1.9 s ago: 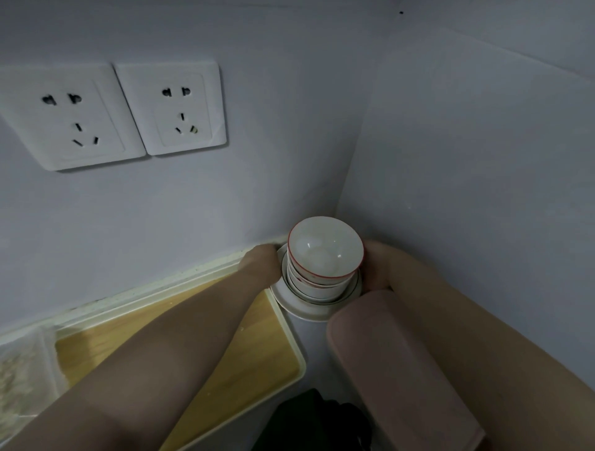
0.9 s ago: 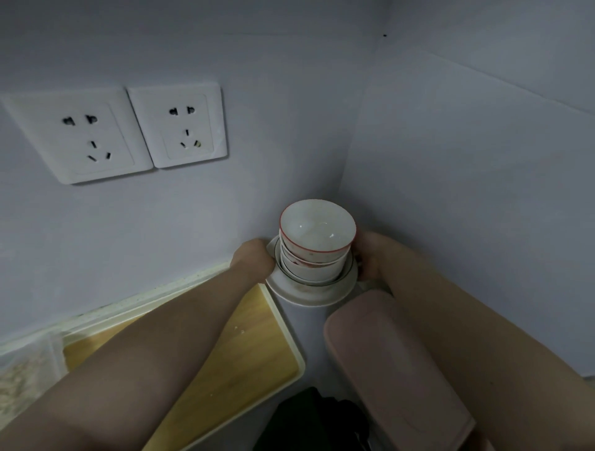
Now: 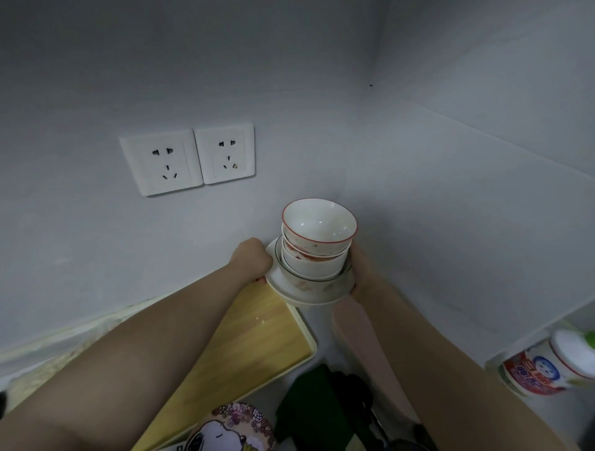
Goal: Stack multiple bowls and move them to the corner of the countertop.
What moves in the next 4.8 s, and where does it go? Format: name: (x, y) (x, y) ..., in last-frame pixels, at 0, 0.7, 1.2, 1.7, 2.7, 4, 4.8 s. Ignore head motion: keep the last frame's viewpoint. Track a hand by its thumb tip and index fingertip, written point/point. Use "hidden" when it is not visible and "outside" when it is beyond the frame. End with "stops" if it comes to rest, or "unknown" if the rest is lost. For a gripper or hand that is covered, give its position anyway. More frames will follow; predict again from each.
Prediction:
stack of white bowls on a plate: (316, 252) (307, 264) (285, 289) (179, 442) hidden hidden hidden
left hand: (256, 264)/(265, 274) (254, 250)/(263, 245) (218, 271)/(246, 293) (41, 432)/outside unknown

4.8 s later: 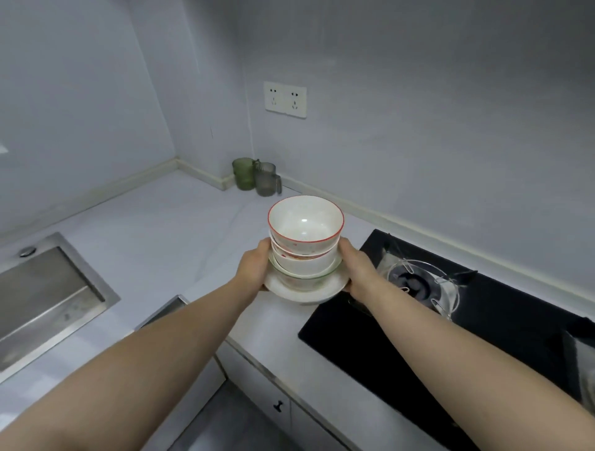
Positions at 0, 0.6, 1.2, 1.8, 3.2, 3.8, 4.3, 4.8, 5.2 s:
stack of white bowls on a plate: (306, 249) (249, 230) (184, 202) (177, 200) (171, 196) (170, 184) (168, 172) stops
left hand: (266, 238)/(279, 253) (216, 222)/(230, 236) (158, 197)/(170, 206) (153, 195)/(165, 204) (155, 221)/(155, 217) (155, 205)/(155, 204) (154, 191)/(155, 191) (152, 189)/(153, 189) (151, 188)/(151, 189)
right hand: (333, 236)/(326, 249) (272, 220)/(263, 231) (205, 196)/(199, 209) (195, 193)/(193, 204) (195, 214)/(190, 215) (193, 204)/(191, 202) (191, 189)/(188, 187) (190, 186)/(186, 185) (188, 185)/(186, 184)

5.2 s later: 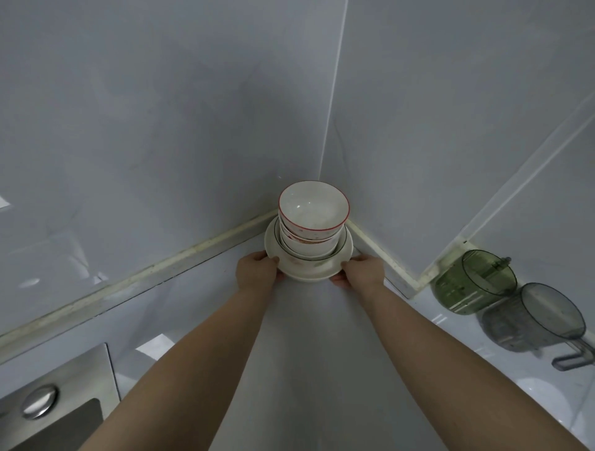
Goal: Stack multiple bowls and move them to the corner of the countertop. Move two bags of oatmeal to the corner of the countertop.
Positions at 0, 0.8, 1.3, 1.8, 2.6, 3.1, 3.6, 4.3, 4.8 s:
left hand: (277, 260)/(274, 256) (351, 322)/(353, 289) outside unknown
right hand: (344, 270)/(342, 268) (411, 313)/(404, 308) outside unknown

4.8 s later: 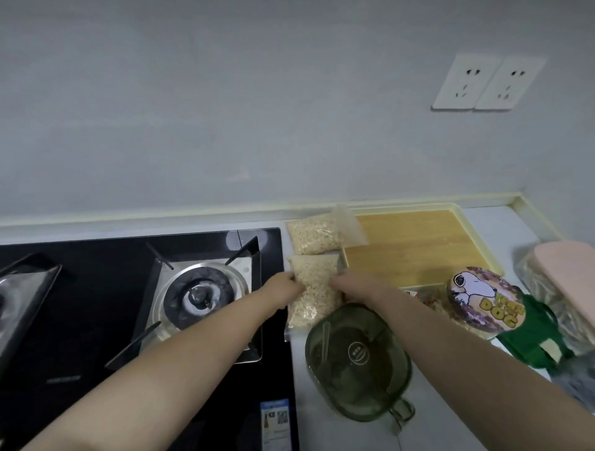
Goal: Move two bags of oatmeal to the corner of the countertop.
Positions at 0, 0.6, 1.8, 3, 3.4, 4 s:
clear bag of oatmeal: (314, 290) (313, 264) (286, 243) (299, 240) (279, 260) outside
clear bag of oatmeal: (321, 232) (321, 232) (330, 230) (361, 224) (356, 241) (125, 333)
left hand: (304, 284)/(305, 284) (278, 268)/(298, 256) (273, 219)/(284, 231) (297, 226)/(300, 232) (285, 253)/(281, 242) outside
right hand: (331, 282)/(333, 285) (342, 271)/(325, 254) (319, 241)/(316, 251) (369, 212)/(359, 218) (356, 233)/(349, 236) (90, 373)/(93, 342)

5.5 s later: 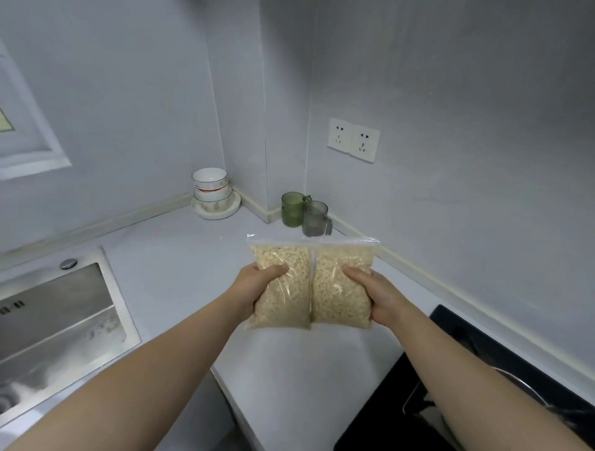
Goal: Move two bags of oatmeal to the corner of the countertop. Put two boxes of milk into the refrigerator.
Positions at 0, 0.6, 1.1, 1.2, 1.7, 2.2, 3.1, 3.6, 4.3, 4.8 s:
clear bag of oatmeal: (282, 284) (228, 235) (216, 220) (215, 220) (225, 193) (243, 208) (238, 209) (238, 209) hidden hidden
clear bag of oatmeal: (342, 284) (274, 251) (255, 218) (248, 205) (251, 201) (253, 198) (253, 198) (253, 198) hidden hidden
left hand: (288, 267)/(286, 269) (231, 222)/(229, 220) (217, 208)/(213, 205) (214, 207)/(210, 205) (224, 193)/(216, 189) (242, 222)/(230, 208) (250, 209)/(254, 193) (324, 240)/(334, 214) outside unknown
right hand: (340, 268)/(334, 269) (268, 238)/(273, 235) (256, 206)/(256, 204) (253, 197)/(250, 194) (265, 191)/(262, 195) (261, 199)/(259, 203) (273, 193)/(268, 199) (353, 242)/(373, 227) outside unknown

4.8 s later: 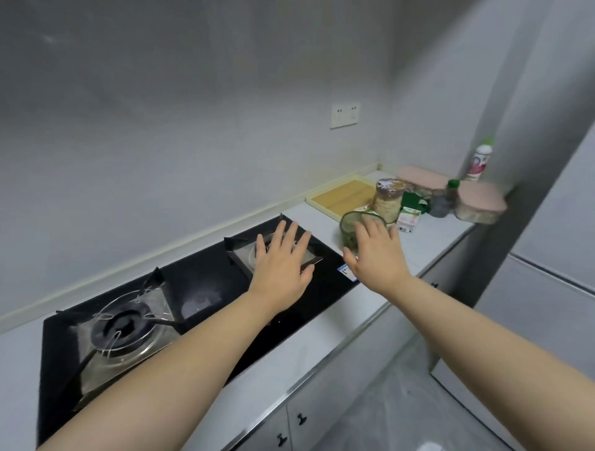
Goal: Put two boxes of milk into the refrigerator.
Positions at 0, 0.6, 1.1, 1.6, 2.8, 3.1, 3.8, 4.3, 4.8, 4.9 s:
small white and green milk carton: hidden (377, 213) (377, 213) (377, 213) (380, 224) (386, 229) (399, 221) (401, 222) (409, 219) (412, 215)
small white and green milk carton: (407, 219) (407, 219) (407, 219) (407, 219) (413, 225) (413, 224) (419, 217) (424, 222) (427, 223) (429, 221)
left hand: (312, 260)/(306, 227) (374, 209)/(372, 185) (394, 203)/(390, 184) (395, 208)/(386, 198) (388, 218)/(367, 215) (390, 223)/(373, 221) (399, 220)/(393, 210) (398, 224)/(395, 214) (408, 219)/(403, 212) (411, 216)/(406, 208)
right hand: (345, 248)/(355, 226) (401, 210)/(409, 190) (419, 205)/(425, 188) (424, 206)/(422, 193) (415, 230)/(406, 209) (415, 229)/(407, 208) (420, 227)/(418, 197) (425, 222)/(426, 202) (431, 223)/(427, 217) (434, 221)/(429, 214)

